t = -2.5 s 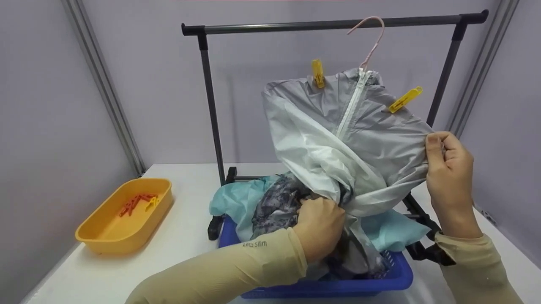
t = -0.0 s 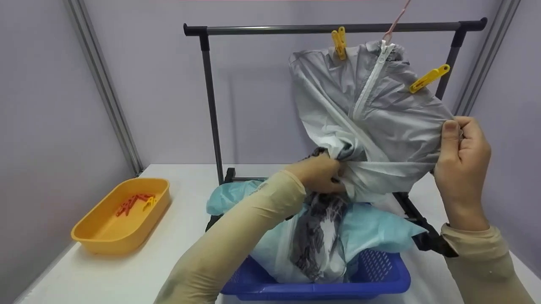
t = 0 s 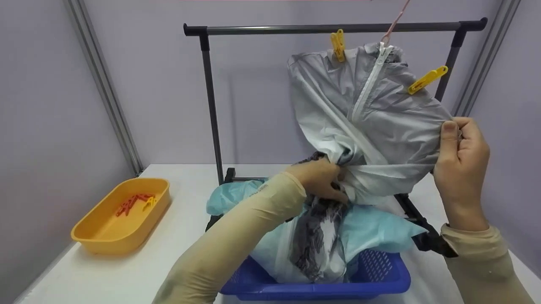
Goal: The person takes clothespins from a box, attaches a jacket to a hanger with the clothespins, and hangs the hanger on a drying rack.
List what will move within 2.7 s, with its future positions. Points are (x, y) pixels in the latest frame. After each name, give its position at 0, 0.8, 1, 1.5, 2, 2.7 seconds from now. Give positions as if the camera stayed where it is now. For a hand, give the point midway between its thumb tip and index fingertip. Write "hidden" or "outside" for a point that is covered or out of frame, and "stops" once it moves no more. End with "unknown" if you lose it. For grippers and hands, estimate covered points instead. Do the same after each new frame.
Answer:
grey-white jacket pinned to a pink hanger with yellow clothespins: (365, 137) (361, 129) (364, 127) (367, 118) (366, 120) (367, 124)
left hand: (338, 192) (318, 169) (322, 150) (339, 139) (344, 173) (357, 160)

